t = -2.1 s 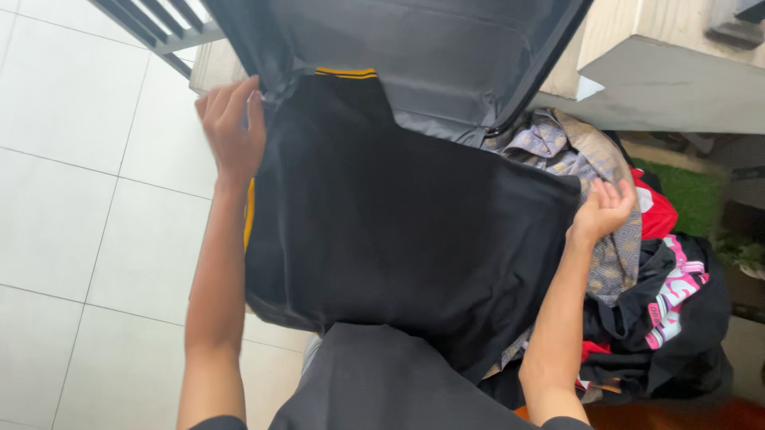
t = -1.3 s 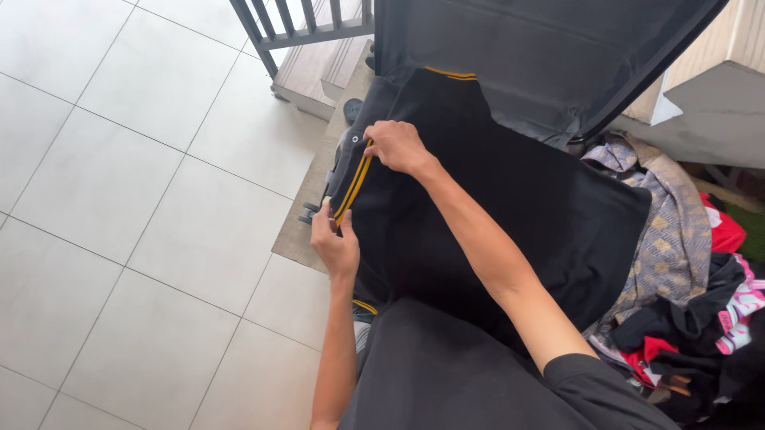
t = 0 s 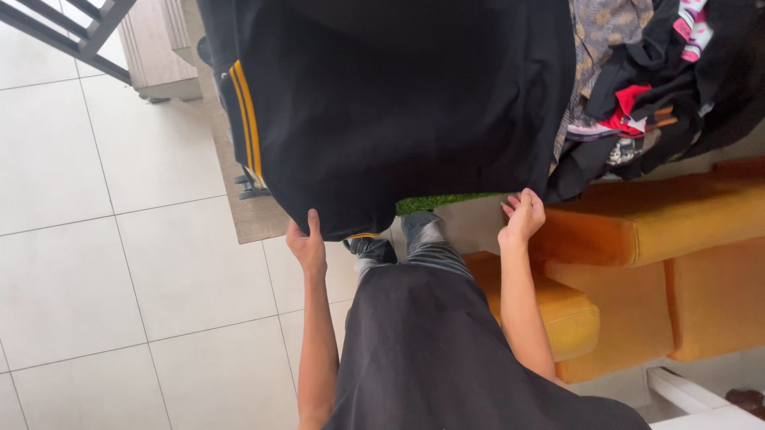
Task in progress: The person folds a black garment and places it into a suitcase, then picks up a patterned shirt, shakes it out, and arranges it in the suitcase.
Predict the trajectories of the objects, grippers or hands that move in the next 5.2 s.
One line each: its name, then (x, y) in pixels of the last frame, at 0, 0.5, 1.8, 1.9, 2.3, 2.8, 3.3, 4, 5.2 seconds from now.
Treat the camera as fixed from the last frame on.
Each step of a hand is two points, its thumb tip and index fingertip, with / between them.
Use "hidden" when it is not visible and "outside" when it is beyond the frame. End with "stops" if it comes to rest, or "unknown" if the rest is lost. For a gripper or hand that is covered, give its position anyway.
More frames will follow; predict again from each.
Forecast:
black polo shirt with yellow trim: (400, 84) (400, 77) (413, 101) (413, 103) (427, 117) (431, 128) (435, 124) (433, 85) (417, 43)
left hand: (312, 210)/(308, 202) (308, 215)/(311, 208) (346, 233)/(338, 231) (361, 244)/(350, 243) (352, 262)/(349, 260) (343, 263)/(344, 258) (337, 263)/(337, 253) (315, 204)/(320, 193) (313, 105)/(306, 100)
right hand: (524, 192)/(524, 187) (519, 172)/(507, 171) (573, 191)/(564, 186) (568, 191)/(560, 195) (586, 190)/(576, 193) (599, 187)/(585, 190) (625, 171)/(610, 173) (637, 110)/(623, 117) (575, 60)/(591, 44)

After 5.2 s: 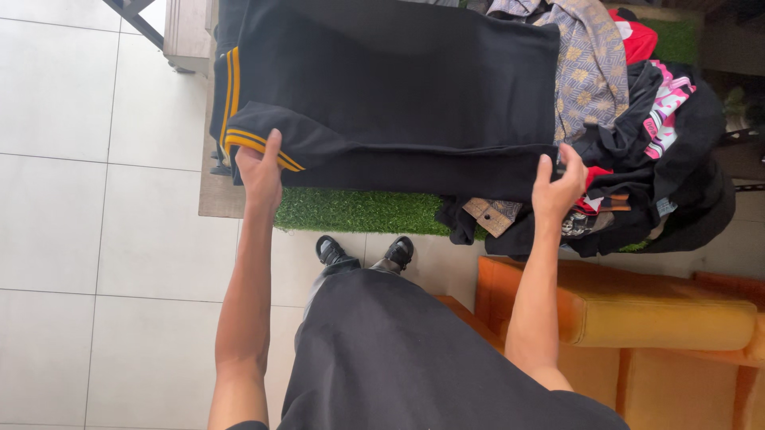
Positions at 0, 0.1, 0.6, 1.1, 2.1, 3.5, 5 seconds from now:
black polo shirt with yellow trim: (394, 102) (394, 100) (384, 101) (383, 96) (377, 90) (387, 68) (393, 77)
left hand: (274, 133)/(271, 125) (268, 125)/(268, 118) (272, 115)/(284, 114) (264, 103)/(276, 105) (262, 143)/(247, 108) (292, 89)/(280, 74) outside
right hand: (548, 158)/(566, 147) (528, 150)/(549, 132) (501, 124)/(508, 124) (350, 113)/(325, 128) (331, 150)/(335, 144) (433, 93)/(434, 79) (525, 15)/(528, 10)

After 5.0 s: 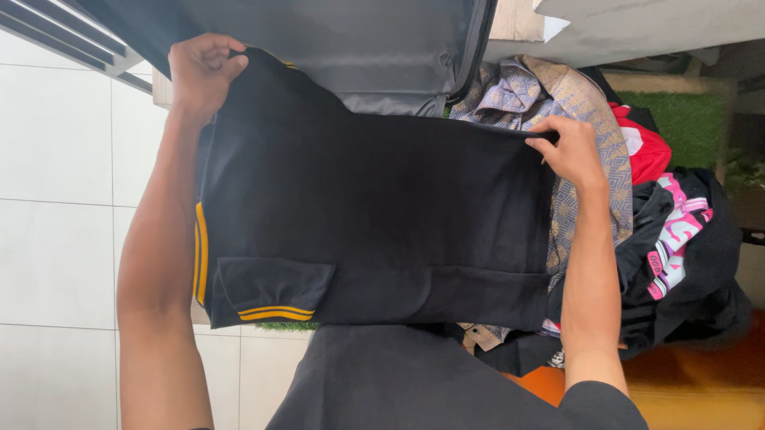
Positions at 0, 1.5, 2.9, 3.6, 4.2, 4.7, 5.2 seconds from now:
black polo shirt with yellow trim: (377, 215) (372, 251) (363, 253) (340, 279) (318, 275) (334, 273) (312, 282)
left hand: (244, 61)/(241, 51) (214, 223)/(210, 215) (244, 257)/(235, 247) (221, 265)/(218, 259) (207, 268)/(208, 263) (214, 251)/(206, 226) (183, 186)/(188, 157)
right hand: (530, 139)/(534, 131) (535, 221)/(543, 220) (511, 210)/(552, 194) (275, 231)/(267, 220) (292, 253)/(284, 243) (302, 242)/(298, 218) (223, 264)/(212, 246)

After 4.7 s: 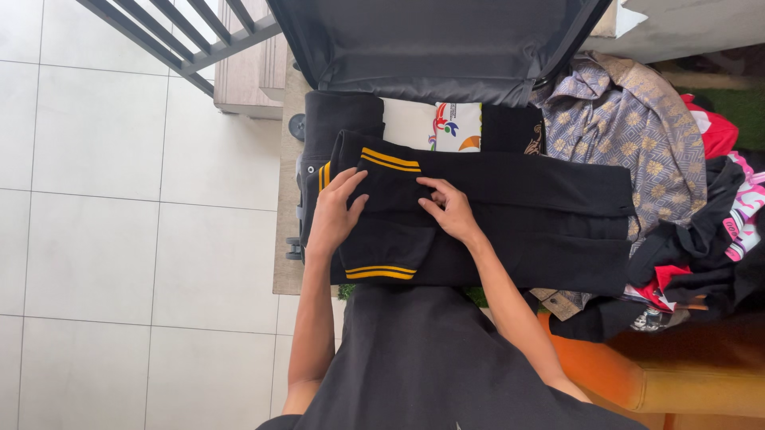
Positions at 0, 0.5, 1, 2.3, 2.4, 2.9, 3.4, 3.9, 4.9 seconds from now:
left hand: (366, 196)/(363, 171) (336, 139)/(350, 111) (331, 136)/(345, 134) (401, 166)/(382, 133) (408, 180)/(391, 148) (425, 249)/(415, 219) (374, 240)/(367, 216) (456, 239)/(445, 209) (485, 193)/(481, 185)
right hand: (421, 202)/(418, 181) (364, 213)/(361, 193) (363, 217)/(362, 203) (409, 229)/(421, 196) (412, 230)/(425, 197) (420, 231)/(430, 200) (434, 236)/(444, 207) (565, 227)/(592, 206) (610, 209)/(619, 198)

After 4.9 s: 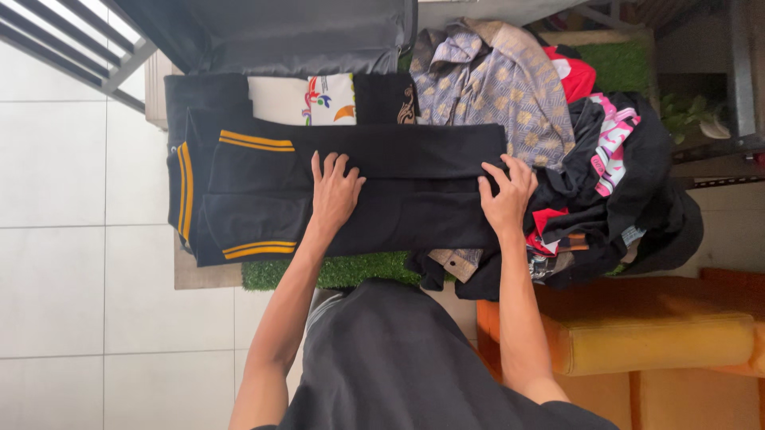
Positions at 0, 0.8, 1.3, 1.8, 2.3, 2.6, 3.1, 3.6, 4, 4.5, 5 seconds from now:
black polo shirt with yellow trim: (347, 189) (340, 186) (348, 189) (351, 189) (357, 193) (360, 192) (360, 187) (367, 190) (359, 191) (333, 187) (326, 194)
left hand: (359, 178)/(355, 171) (428, 196)/(433, 166) (485, 229)/(500, 201) (498, 212)/(499, 195) (509, 221)/(509, 201) (519, 235)/(523, 207) (531, 229)/(531, 203) (506, 181)/(492, 147) (505, 181)/(491, 154) (436, 166)/(443, 148) (451, 180)/(439, 155)
right hand: (485, 178)/(489, 164) (503, 236)/(525, 234) (504, 225)/(505, 205) (488, 198)/(475, 194) (515, 173)/(509, 183) (525, 181)/(516, 184) (504, 199)/(482, 190) (537, 166)/(500, 147) (535, 161)/(497, 144) (472, 186)/(470, 155) (477, 184)/(485, 164)

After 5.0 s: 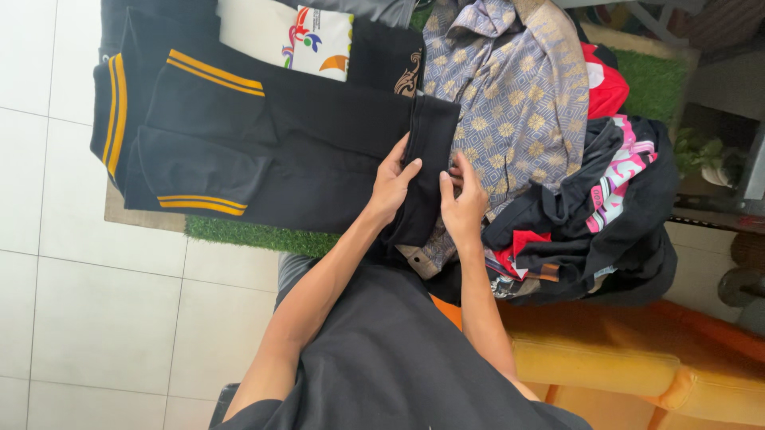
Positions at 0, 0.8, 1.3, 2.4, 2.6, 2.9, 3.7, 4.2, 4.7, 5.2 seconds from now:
black polo shirt with yellow trim: (277, 146) (276, 155) (282, 156) (255, 133) (260, 133) (258, 135) (256, 135) (235, 133) (216, 125) (223, 124)
left hand: (420, 162)/(415, 132) (394, 185)/(401, 158) (384, 190)/(391, 160) (356, 148)/(364, 146) (355, 151)/(356, 134) (343, 150)/(336, 128) (333, 184)/(331, 153) (299, 166)/(299, 144) (268, 111)/(284, 115) (269, 123)/(287, 118)
right hand: (446, 174)/(460, 153) (436, 172)/(448, 158) (425, 177)/(435, 166) (326, 196)/(367, 152) (372, 188)/(395, 165) (344, 209)/(390, 169) (365, 183)/(394, 164) (316, 175)/(343, 145) (235, 185)/(251, 144) (309, 152)/(326, 140)

